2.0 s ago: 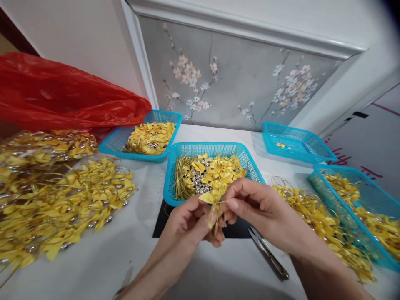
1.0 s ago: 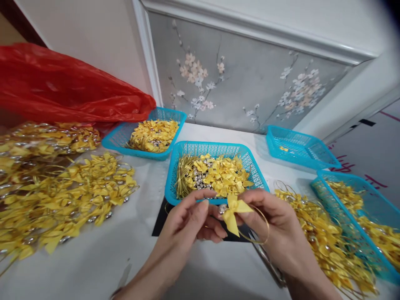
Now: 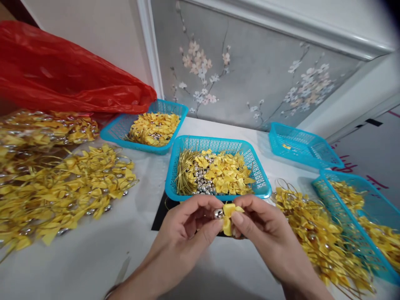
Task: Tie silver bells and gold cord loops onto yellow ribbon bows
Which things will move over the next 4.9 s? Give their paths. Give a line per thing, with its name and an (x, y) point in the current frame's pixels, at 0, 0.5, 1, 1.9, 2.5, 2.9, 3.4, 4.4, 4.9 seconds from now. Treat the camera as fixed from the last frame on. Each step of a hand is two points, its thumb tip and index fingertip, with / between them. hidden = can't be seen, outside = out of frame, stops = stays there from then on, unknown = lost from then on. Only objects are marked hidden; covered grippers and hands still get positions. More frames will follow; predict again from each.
yellow ribbon bow with silver bell and gold loop: (229, 217) (226, 219) (221, 212) (223, 213) (227, 214) (229, 219) (231, 219) (226, 216) (243, 226)
left hand: (224, 213)/(224, 204) (221, 217)/(220, 216) (224, 219)/(219, 211) (217, 217)/(222, 214) (214, 219)/(224, 221) (213, 228)/(226, 236) (211, 226)/(231, 234) (219, 220)/(221, 215) (215, 220)/(217, 215)
right hand: (231, 212)/(229, 218) (233, 211)/(233, 226) (227, 212)/(227, 223) (231, 210)/(227, 219) (227, 223)/(225, 217) (227, 229)/(230, 230) (253, 241)/(251, 231) (256, 242)/(251, 230) (250, 219)/(247, 229)

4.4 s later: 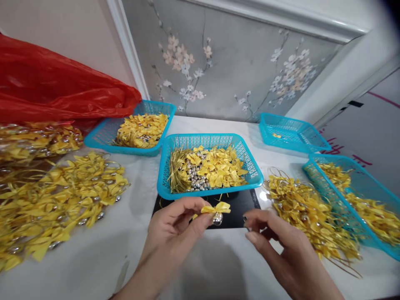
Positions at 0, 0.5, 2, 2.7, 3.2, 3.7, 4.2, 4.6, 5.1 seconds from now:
yellow ribbon bow with silver bell and gold loop: (217, 210) (232, 217) (225, 218) (223, 217) (226, 221) (227, 219) (222, 220) (222, 219) (216, 214)
left hand: (210, 215)/(211, 210) (206, 215)/(206, 210) (214, 217)/(219, 234) (212, 220)/(209, 200) (211, 230)/(230, 234) (219, 236)/(228, 236) (215, 213)/(216, 215) (221, 220)/(223, 222) (208, 210)/(212, 216)
right hand: (249, 231)/(244, 220) (240, 210)/(238, 220) (238, 218)/(239, 225) (230, 213)/(229, 219) (234, 212)/(232, 219) (234, 211)/(230, 220) (229, 214)/(225, 219) (228, 214)/(224, 220) (233, 218)/(232, 217)

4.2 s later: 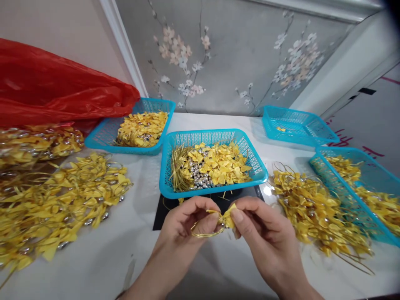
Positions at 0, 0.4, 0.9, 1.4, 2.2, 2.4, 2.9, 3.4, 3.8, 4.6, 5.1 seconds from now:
yellow ribbon bow with silver bell and gold loop: (226, 219) (226, 218) (220, 212) (223, 209) (225, 213) (224, 213) (221, 205) (220, 205) (223, 212) (240, 206) (228, 212)
left hand: (219, 212)/(220, 214) (224, 219)/(227, 221) (211, 209)/(215, 215) (218, 216)/(226, 213) (219, 215)/(221, 222) (219, 214)/(218, 218) (219, 211)/(212, 201) (217, 209)/(213, 205) (215, 219)/(219, 213) (214, 213)/(229, 205) (224, 216)/(227, 197)
right hand: (233, 213)/(229, 219) (232, 213)/(228, 219) (237, 217)/(236, 216) (235, 213)/(227, 223) (236, 205)/(226, 213) (237, 202)/(226, 211) (247, 206)/(238, 201) (259, 224)/(258, 215) (247, 231)/(237, 239) (247, 216)/(246, 230) (243, 225)/(236, 231)

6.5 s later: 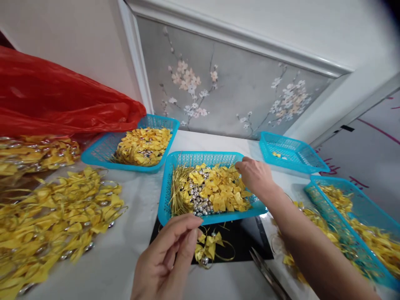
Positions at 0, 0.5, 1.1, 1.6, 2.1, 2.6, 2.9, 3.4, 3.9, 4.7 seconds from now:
yellow ribbon bow with silver bell and gold loop: hidden hidden (219, 238) (221, 255) (222, 252) (220, 250) (219, 256) (223, 262) (229, 262) (223, 252)
left hand: (197, 233)/(200, 226) (203, 233)/(206, 223) (212, 238)/(209, 220) (224, 246)/(219, 234) (216, 243)/(218, 236) (214, 242)/(213, 233) (222, 246)/(219, 235) (222, 243)/(223, 247) (222, 255)/(225, 269) (227, 261)/(223, 267)
right hand: (233, 171)/(235, 165) (258, 178)/(260, 189) (240, 238)/(239, 254) (244, 239)/(234, 242) (226, 267)/(231, 276) outside (255, 286)/(245, 294) (240, 256)/(226, 262) (242, 254)/(233, 268) (226, 289)/(236, 283)

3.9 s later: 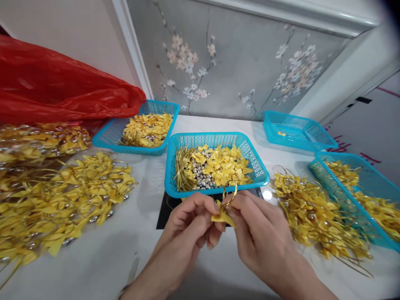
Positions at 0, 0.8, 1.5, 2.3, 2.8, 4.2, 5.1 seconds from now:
yellow ribbon bow with silver bell and gold loop: (222, 215) (217, 209) (222, 207) (219, 206) (219, 206) (226, 236) (235, 219)
left hand: (215, 209)/(217, 218) (221, 216)/(217, 220) (221, 216)/(220, 215) (218, 217)/(220, 212) (217, 217)/(218, 210) (230, 216)/(237, 222) (230, 218)/(226, 193)
right hand: (234, 210)/(225, 220) (219, 234)/(227, 228) (230, 213)/(224, 213) (228, 218)/(229, 215) (229, 217)/(227, 229) (244, 202)/(233, 207) (236, 210)/(239, 222)

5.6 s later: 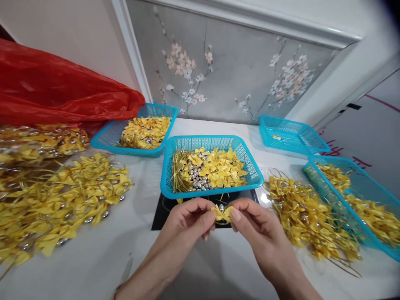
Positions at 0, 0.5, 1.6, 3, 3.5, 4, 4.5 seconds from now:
yellow ribbon bow with silver bell and gold loop: (223, 214) (219, 211) (221, 213) (219, 210) (214, 215) (218, 219) (218, 218)
left hand: (222, 210)/(222, 217) (214, 205)/(214, 220) (214, 219)/(216, 203) (209, 218)/(223, 226) (216, 206)/(210, 210) (216, 210)/(215, 204) (219, 209)/(217, 217)
right hand: (231, 210)/(228, 221) (234, 214)/(233, 202) (225, 200)/(227, 214) (223, 197)/(221, 211) (219, 203)/(217, 213) (219, 205)/(220, 216) (223, 208)/(222, 216)

